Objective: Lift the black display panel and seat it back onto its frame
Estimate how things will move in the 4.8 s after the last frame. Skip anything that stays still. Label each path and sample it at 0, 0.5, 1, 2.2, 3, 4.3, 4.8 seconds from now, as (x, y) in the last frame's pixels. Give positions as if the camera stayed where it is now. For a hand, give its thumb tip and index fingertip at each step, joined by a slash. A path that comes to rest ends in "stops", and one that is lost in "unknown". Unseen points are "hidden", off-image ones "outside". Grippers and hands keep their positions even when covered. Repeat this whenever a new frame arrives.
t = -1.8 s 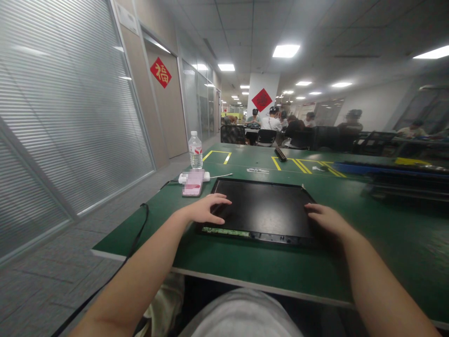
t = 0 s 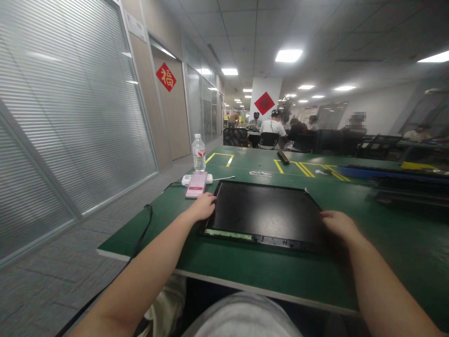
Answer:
black display panel: (265, 212) (265, 212) (266, 211) (266, 207) (267, 204) (279, 193) (300, 193)
left hand: (214, 204)/(219, 201) (212, 205)/(220, 199) (212, 205)/(222, 199) (222, 199)/(221, 190) (223, 197)/(223, 186) (218, 189)/(222, 178) (221, 200)/(223, 194)
right hand: (322, 221)/(316, 217) (323, 221)/(319, 218) (327, 222)/(320, 219) (326, 222)/(320, 219) (324, 223)/(320, 219) (341, 198)/(336, 199) (355, 201)/(358, 201)

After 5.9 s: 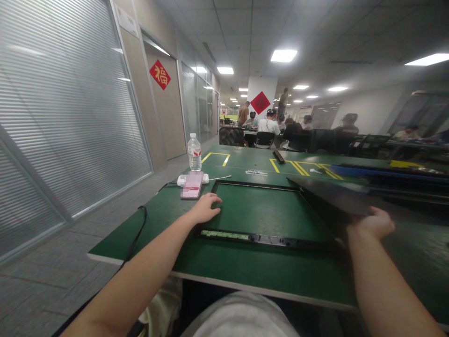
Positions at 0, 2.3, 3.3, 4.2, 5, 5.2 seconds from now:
black display panel: (334, 197) (327, 190) (275, 190) (256, 195) (257, 200) (259, 202)
left hand: (220, 211)/(223, 205) (221, 206)/(224, 201) (210, 185)/(215, 181) (206, 187)/(211, 178) (213, 196)/(215, 187) (215, 198)/(217, 189)
right hand: (368, 208)/(377, 210) (352, 203)/(360, 201) (335, 200)/(333, 194) (319, 205)/(316, 200) (321, 205)/(321, 206) (322, 206)/(321, 207)

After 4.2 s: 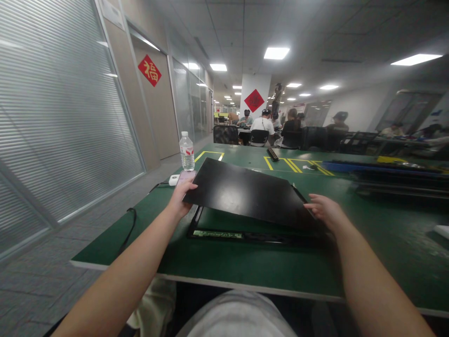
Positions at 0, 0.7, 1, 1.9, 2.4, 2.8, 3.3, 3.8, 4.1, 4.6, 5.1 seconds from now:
black display panel: (250, 193) (251, 199) (253, 201) (255, 202) stops
left hand: (198, 187)/(204, 177) (206, 196)/(208, 186) (208, 198)/(210, 188) (209, 201)/(211, 192) (208, 200)/(211, 192) (209, 201)/(211, 193) (213, 198)/(213, 188) (212, 199)/(215, 188) (211, 200)/(215, 189) (211, 200)/(216, 187) (212, 198)/(212, 187)
right hand: (311, 202)/(308, 196) (313, 201)/(312, 202) (313, 202)/(313, 203) (311, 208)/(310, 206) stops

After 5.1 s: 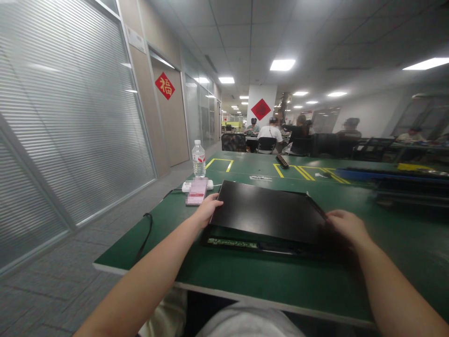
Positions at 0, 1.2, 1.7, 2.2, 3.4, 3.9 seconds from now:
black display panel: (267, 213) (268, 213) (268, 215) (267, 214) (267, 225) (269, 221)
left hand: (223, 205)/(224, 194) (226, 205)/(222, 195) (227, 204)/(227, 196) (224, 201)/(223, 195) (220, 216)/(219, 208) (220, 213)/(220, 208)
right hand: (330, 218)/(326, 218) (332, 218)/(328, 219) (332, 219)/(328, 220) (331, 219)/(327, 220) (336, 223)/(333, 230) (332, 222)/(329, 228)

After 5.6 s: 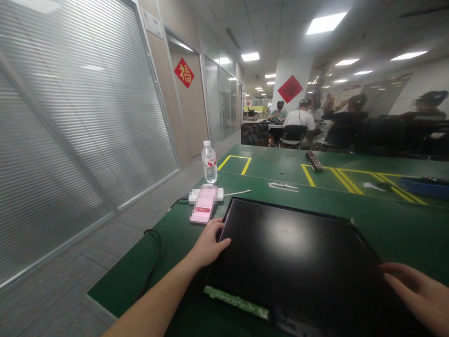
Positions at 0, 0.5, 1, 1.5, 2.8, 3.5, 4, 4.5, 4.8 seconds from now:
left hand: (228, 239)/(228, 229) (227, 240)/(228, 230) (229, 237)/(228, 230) (228, 234)/(228, 226) (232, 231)/(229, 212) stops

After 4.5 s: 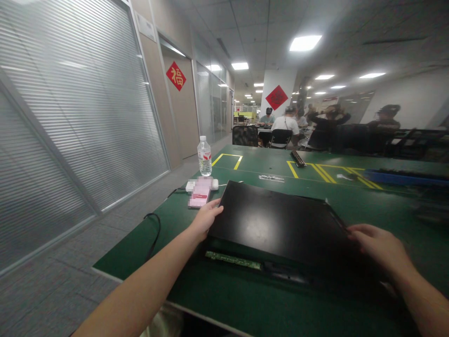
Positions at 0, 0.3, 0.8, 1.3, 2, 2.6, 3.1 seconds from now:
left hand: (226, 209)/(228, 199) (225, 211)/(227, 199) (227, 208)/(228, 201) (226, 209)/(223, 202) (226, 213)/(223, 207) (221, 214)/(224, 215) (214, 213)/(223, 213)

